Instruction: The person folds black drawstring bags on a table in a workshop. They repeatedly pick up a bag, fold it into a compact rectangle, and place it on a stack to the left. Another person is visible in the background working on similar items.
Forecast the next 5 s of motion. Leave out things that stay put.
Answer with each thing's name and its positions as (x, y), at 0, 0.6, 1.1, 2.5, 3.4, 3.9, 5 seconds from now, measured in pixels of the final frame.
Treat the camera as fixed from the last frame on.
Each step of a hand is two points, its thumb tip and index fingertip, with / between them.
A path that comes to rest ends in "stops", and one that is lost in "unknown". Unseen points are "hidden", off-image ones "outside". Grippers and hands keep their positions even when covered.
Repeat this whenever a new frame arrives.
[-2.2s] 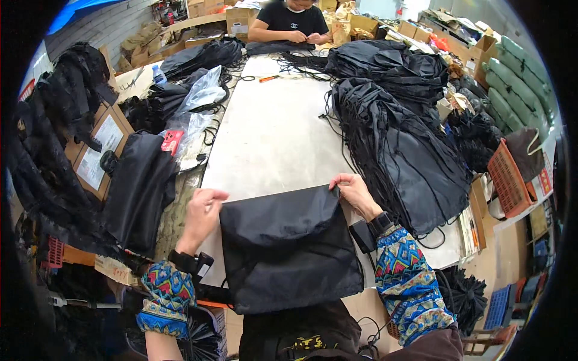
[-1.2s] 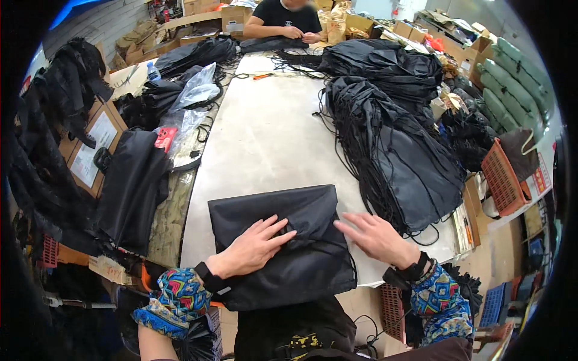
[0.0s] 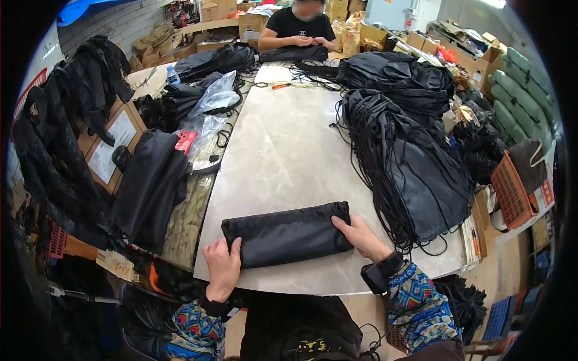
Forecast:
black drawstring bag: (286, 236) (286, 235) (286, 237) (145, 176) (138, 172) stops
black drawstring bag: (420, 167) (420, 167) (420, 167) (426, 171) (315, 242) (295, 239) (302, 231)
left hand: (237, 242)/(232, 242) (304, 243)/(302, 218) (274, 227)/(269, 217) (141, 167)/(139, 157) (272, 210)/(261, 185) (257, 186)/(252, 182) (293, 232)/(287, 204)
right hand: (336, 217)/(336, 229) (317, 234)/(316, 213) (332, 227)/(335, 206) (401, 184)/(407, 191) (293, 230)/(290, 214) (291, 210)/(302, 187) (328, 205)/(336, 177)

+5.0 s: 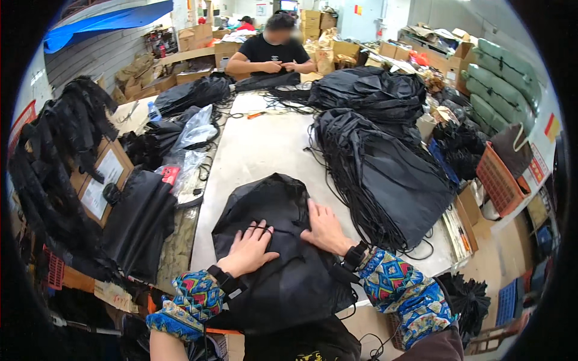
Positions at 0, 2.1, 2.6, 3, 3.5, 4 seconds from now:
black drawstring bag: (282, 253) (272, 267) (271, 267) (271, 272) (264, 255) (265, 246)
left hand: (276, 254)/(268, 229) (264, 238)/(263, 216) (258, 239)/(270, 222) (275, 276)/(288, 257) (241, 262)/(250, 244) (219, 249)/(213, 252)
right hand: (308, 225)/(312, 198) (324, 207)/(316, 204) (278, 266)/(264, 256) (339, 265)/(318, 256) (305, 254)/(301, 249) (305, 223)/(305, 231)

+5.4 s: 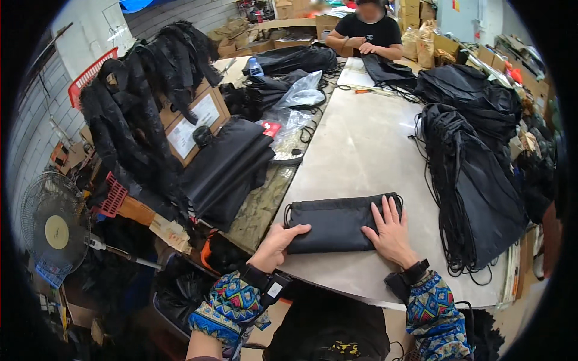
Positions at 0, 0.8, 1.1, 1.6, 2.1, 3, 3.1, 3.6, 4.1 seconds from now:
black drawstring bag: (341, 225) (213, 153) (209, 155) (212, 149) stops
black drawstring bag: (479, 185) (479, 185) (479, 185) (479, 185) (479, 185) (383, 239) (366, 243) (370, 245) (359, 237)
left hand: (309, 227)/(302, 221) (182, 177)/(182, 176) (181, 174)/(173, 174) (179, 177)/(162, 178) (164, 174)/(145, 168) (353, 212)/(351, 196) (330, 210)/(330, 199) (290, 208)/(313, 199) (357, 241)/(362, 216)

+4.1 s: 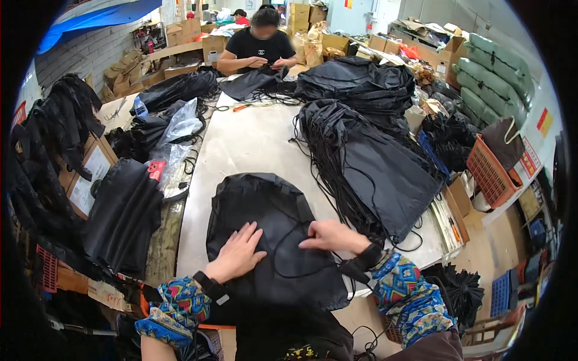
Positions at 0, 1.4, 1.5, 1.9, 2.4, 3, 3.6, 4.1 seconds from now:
black drawstring bag: (271, 248) (273, 240) (273, 240) (275, 241) (279, 262) (273, 262) (273, 264) (269, 250)
left hand: (264, 254)/(260, 229) (267, 233)/(270, 234) (256, 229)/(256, 225) (216, 213)/(221, 209) (274, 247)/(280, 227) (266, 248)/(275, 239) (262, 260)/(286, 249) (234, 312)/(236, 262)
right hand: (301, 242)/(310, 235) (276, 226)/(282, 226) (283, 219)/(287, 217) (314, 195)/(310, 191) (325, 203)/(317, 197) (261, 282)/(263, 271) (315, 271)/(293, 262) (316, 254)/(300, 244)

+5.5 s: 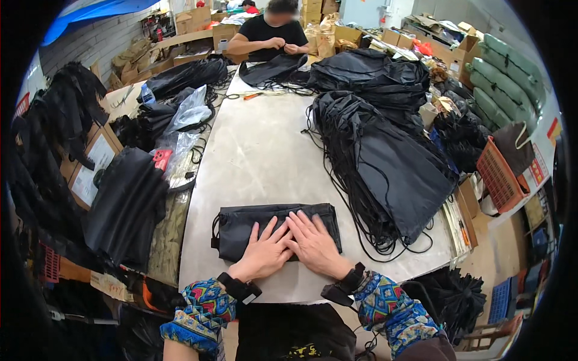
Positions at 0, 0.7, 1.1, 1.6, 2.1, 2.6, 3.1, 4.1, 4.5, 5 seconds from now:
black drawstring bag: (278, 232) (275, 225) (245, 220) (193, 204) (196, 210) stops
black drawstring bag: (390, 167) (390, 167) (390, 167) (390, 167) (402, 167) (310, 216) (291, 229) (302, 251) (295, 248) (302, 249)
left hand: (292, 251)/(292, 228) (260, 218)/(255, 197) (228, 214)/(219, 209) (171, 211)/(162, 210) (209, 209)/(205, 194) (263, 222)/(251, 208) (246, 238)/(242, 212) (236, 198)/(226, 191) (253, 195)/(249, 186) (158, 247)/(165, 249)
right hand: (293, 242)/(293, 219) (264, 231)/(271, 206) (268, 234)/(270, 207) (295, 231)/(296, 211) (386, 180)/(391, 188) (331, 225)/(331, 217) (384, 212)/(395, 198) (322, 250)/(318, 231) (280, 211)/(283, 194) (287, 210)/(288, 192)

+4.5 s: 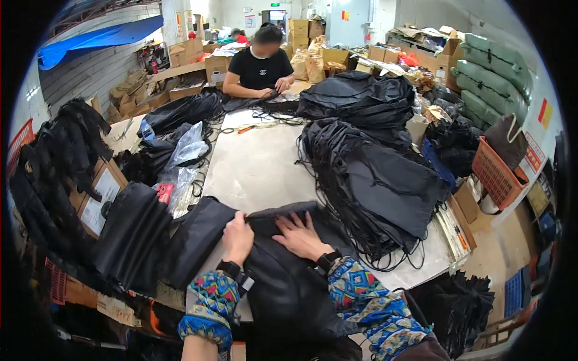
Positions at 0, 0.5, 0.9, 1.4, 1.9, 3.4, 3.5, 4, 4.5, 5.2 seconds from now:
black drawstring bag: (294, 271) (297, 271) (271, 281) (278, 271) (286, 262) (283, 260) (284, 260) (284, 261) (286, 259) (290, 270)
left hand: (250, 225)/(246, 216) (164, 275)/(171, 276) (263, 253)/(260, 255) (270, 255)/(265, 235) (273, 218)/(266, 201) unknown
right hand: (276, 238)/(279, 222) (283, 236)/(283, 220) (250, 239)/(249, 230) (315, 225)/(319, 228) (289, 246)/(295, 241) (338, 294)/(344, 286) (339, 280)/(345, 276) (311, 250)/(317, 253) (293, 254)/(294, 248) (325, 217)/(322, 214)

